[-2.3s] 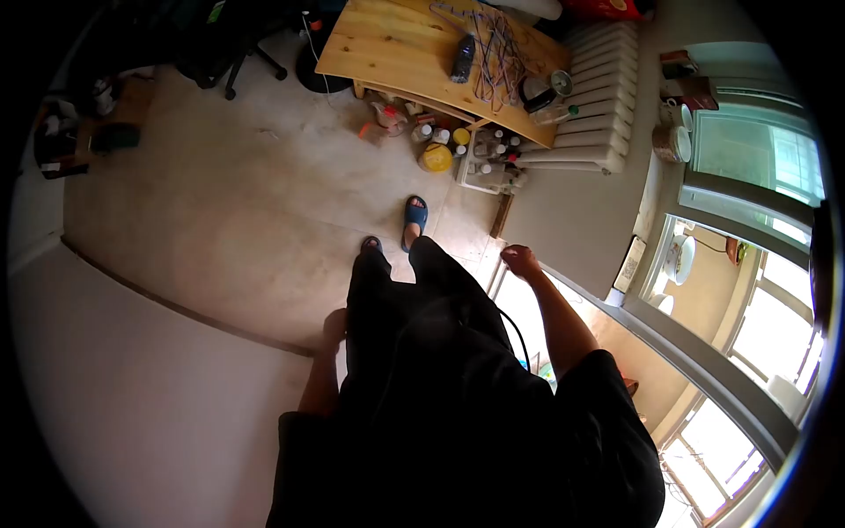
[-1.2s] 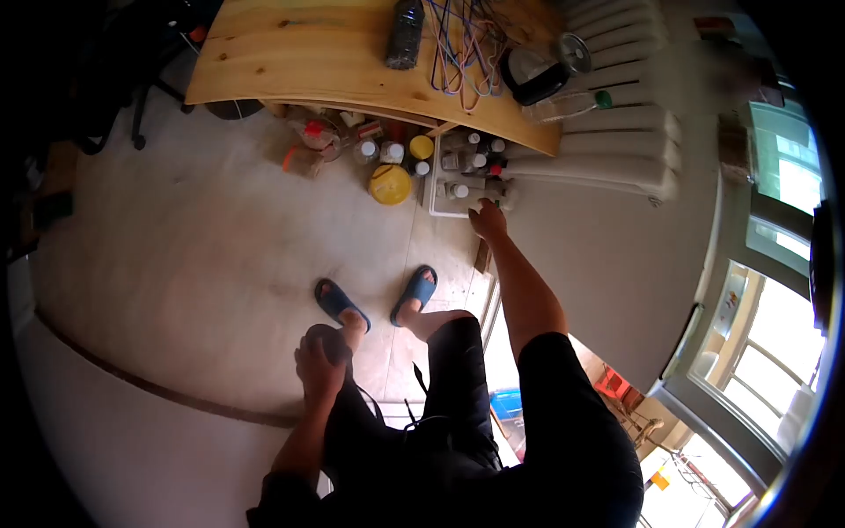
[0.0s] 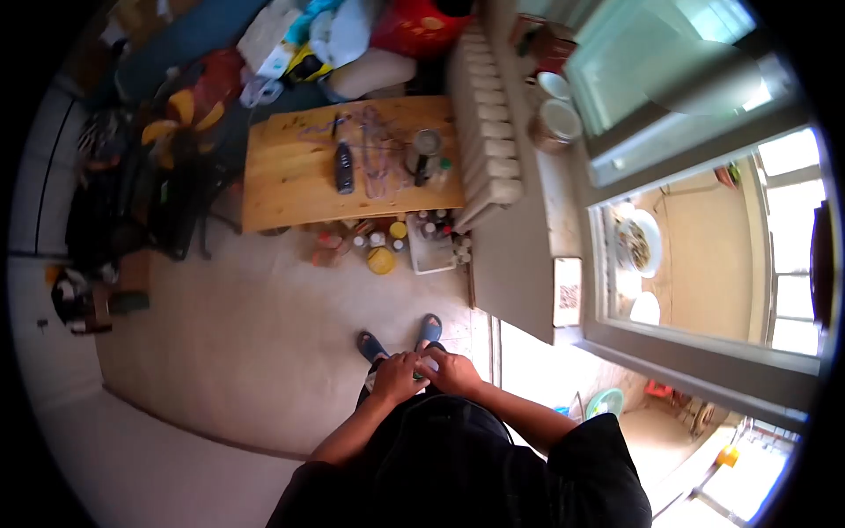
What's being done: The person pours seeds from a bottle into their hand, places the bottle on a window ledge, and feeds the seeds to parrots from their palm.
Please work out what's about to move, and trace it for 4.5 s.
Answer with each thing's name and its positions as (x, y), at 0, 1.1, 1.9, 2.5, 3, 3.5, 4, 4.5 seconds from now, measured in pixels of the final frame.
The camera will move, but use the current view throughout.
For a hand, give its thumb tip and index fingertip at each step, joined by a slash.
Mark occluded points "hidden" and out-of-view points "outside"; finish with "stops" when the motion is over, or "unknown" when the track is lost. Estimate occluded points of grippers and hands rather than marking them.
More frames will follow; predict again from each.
clear plastic bottle with green neck label: (424, 368) (483, 466) (591, 494) (636, 494) (680, 426) (697, 437) (704, 484) (700, 464)
translucent white bottle cap: (428, 363) hidden (581, 485) (621, 488) (670, 481) outside stops
left hand: (426, 376)/(418, 360) (441, 431)/(450, 417) (560, 477)/(570, 464) (606, 481)/(612, 475) (668, 425)/(670, 419) (689, 436)/(692, 430) (697, 479)/(695, 479) (689, 447)/(688, 446)
right hand: (421, 365)/(424, 353) (463, 434)/(475, 428) (573, 483)/(583, 472) (615, 487)/(623, 481) (668, 479)/(666, 484) (650, 524)/outside (691, 471)/(690, 483) (691, 462)/(691, 463)

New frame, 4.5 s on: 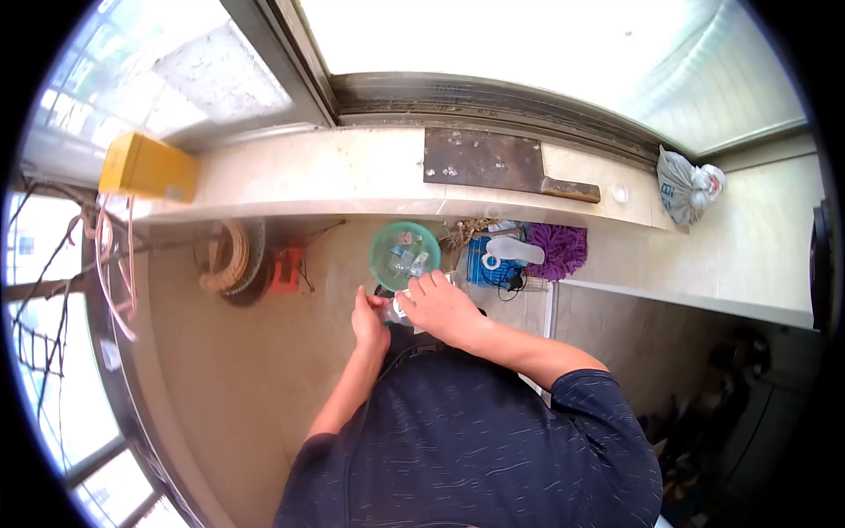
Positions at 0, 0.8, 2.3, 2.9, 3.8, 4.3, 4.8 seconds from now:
clear plastic bottle with green neck label: (400, 309) (480, 291) (507, 279) (464, 288) (466, 288) (466, 286) (465, 278)
handful of light brown seeds: hidden (423, 268) (411, 291) (406, 290) stops
left hand: (357, 283)/(375, 297) (410, 233)/(426, 246) (397, 262)/(415, 264) (398, 262)/(416, 263) (398, 259)/(418, 261) (397, 257)/(417, 262) (395, 253)/(417, 252)
right hand: (422, 304)/(407, 288) (483, 316)/(498, 278) (528, 290)/(528, 247) (492, 288)/(467, 267) (492, 300)/(468, 267) (494, 300)/(471, 266) (493, 292)/(471, 261)

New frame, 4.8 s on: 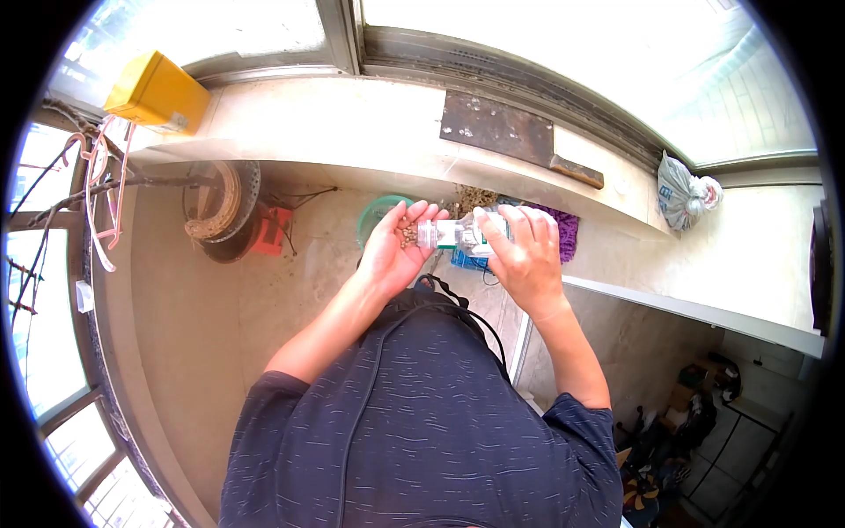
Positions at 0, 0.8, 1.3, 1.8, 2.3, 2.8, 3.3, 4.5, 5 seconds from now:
clear plastic bottle with green neck label: (473, 232) (472, 230) (476, 229) (477, 229) (479, 229) (540, 217) (673, 194) stops
translucent white bottle cap: (626, 189) (626, 189) (626, 189) (626, 189) (626, 189) (626, 189) (626, 189) (714, 215) (734, 194)
handful of light brown seeds: (408, 235) (408, 233) (409, 232) (412, 231) (413, 230) (422, 229) (426, 237) (479, 238) hidden
left hand: (401, 203)/(423, 204) (402, 202)/(424, 203) (402, 201)/(425, 203) (405, 201)/(428, 204) (408, 201)/(429, 203) (417, 198)/(433, 200) (420, 207)/(435, 212) (476, 198)/(499, 207) (698, 431)/(701, 467)
right hand: (497, 252)/(482, 214) (499, 245)/(484, 212) (499, 238)/(484, 212) (502, 236)/(488, 212) (502, 241)/(490, 213) (522, 238)/(558, 195) (661, 187)/(691, 191) (707, 207)/(718, 214) (729, 188)/(738, 197)

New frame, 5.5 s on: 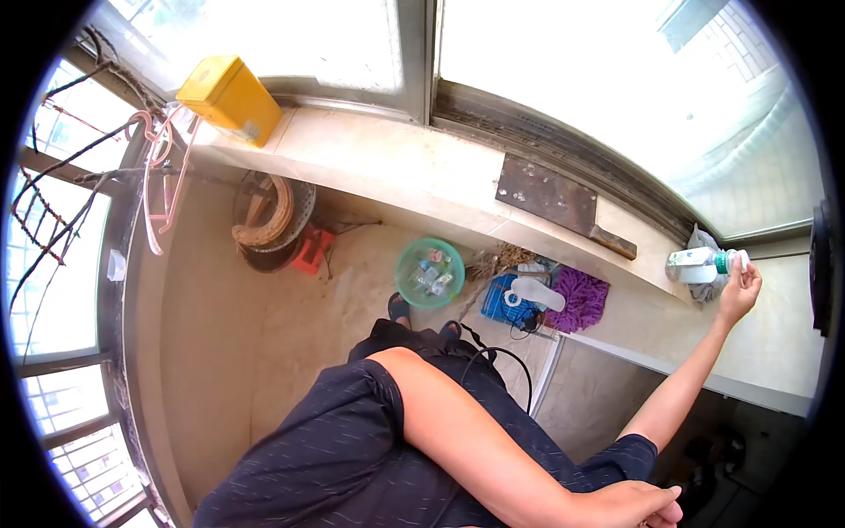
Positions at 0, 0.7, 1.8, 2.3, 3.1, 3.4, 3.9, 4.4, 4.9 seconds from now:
handful of light brown seeds: hidden (584, 420) (523, 351) (515, 355) (517, 353) (516, 351) (519, 350) (518, 351) hidden
left hand: (671, 488)/(671, 522) (607, 376)/(637, 406) (522, 300)/(570, 319) (518, 301)/(566, 324) (520, 303)/(565, 326) (517, 303)/(562, 325) stops

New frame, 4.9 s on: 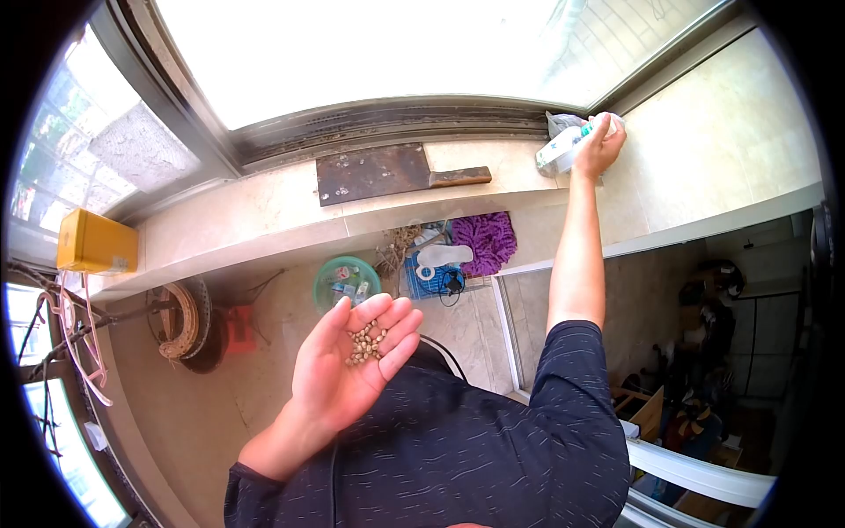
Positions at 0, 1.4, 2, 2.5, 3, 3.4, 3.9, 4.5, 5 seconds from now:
translucent white bottle cap: (609, 125) (609, 125) (607, 124) (606, 123) (608, 123) (607, 123) (601, 123) (588, 131) (588, 131)
handful of light brown seeds: hidden (358, 340) (355, 338) (352, 337) (343, 313) (328, 290) (321, 294) (310, 281) (282, 288)
right hand: (605, 115)/(607, 116) (604, 116)/(610, 116) (599, 115)/(610, 119) (600, 114)/(609, 117) (604, 117)/(607, 115) (600, 113)/(605, 119) (609, 112)/(632, 120) (340, 286)/(335, 263) (316, 291)/(305, 277)

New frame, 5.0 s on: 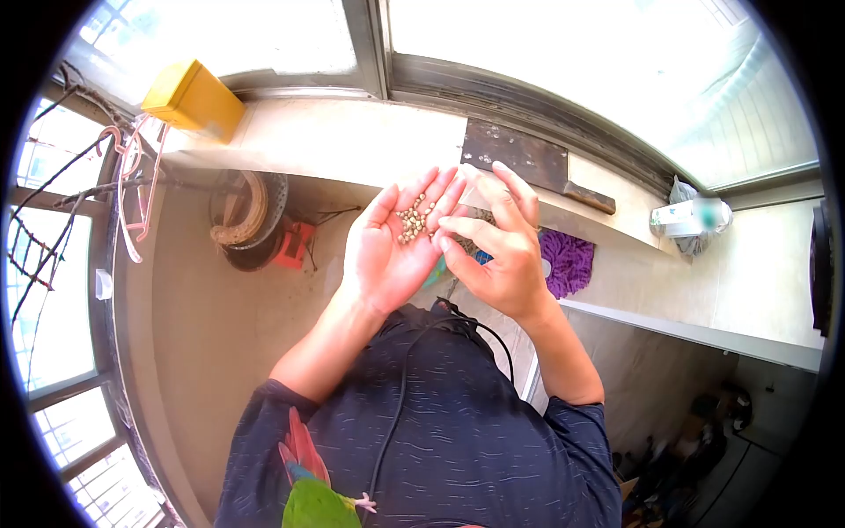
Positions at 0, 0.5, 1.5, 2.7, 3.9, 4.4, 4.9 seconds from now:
handful of light brown seeds: (413, 220) (392, 232) (395, 243) (414, 249) hidden (396, 255) (396, 254)
left hand: (395, 187)/(437, 166) (372, 201)/(413, 180) (380, 208)/(426, 193) (399, 212)/(442, 202) (393, 224)/(436, 211) (380, 219)/(424, 204) (381, 219)/(420, 204)
right hand: (454, 239)/(452, 220) (416, 241)/(412, 226) (413, 256)/(408, 244) (422, 322)/(409, 295) (397, 291)/(398, 278) (411, 267)/(409, 260) (342, 464)/(312, 464)

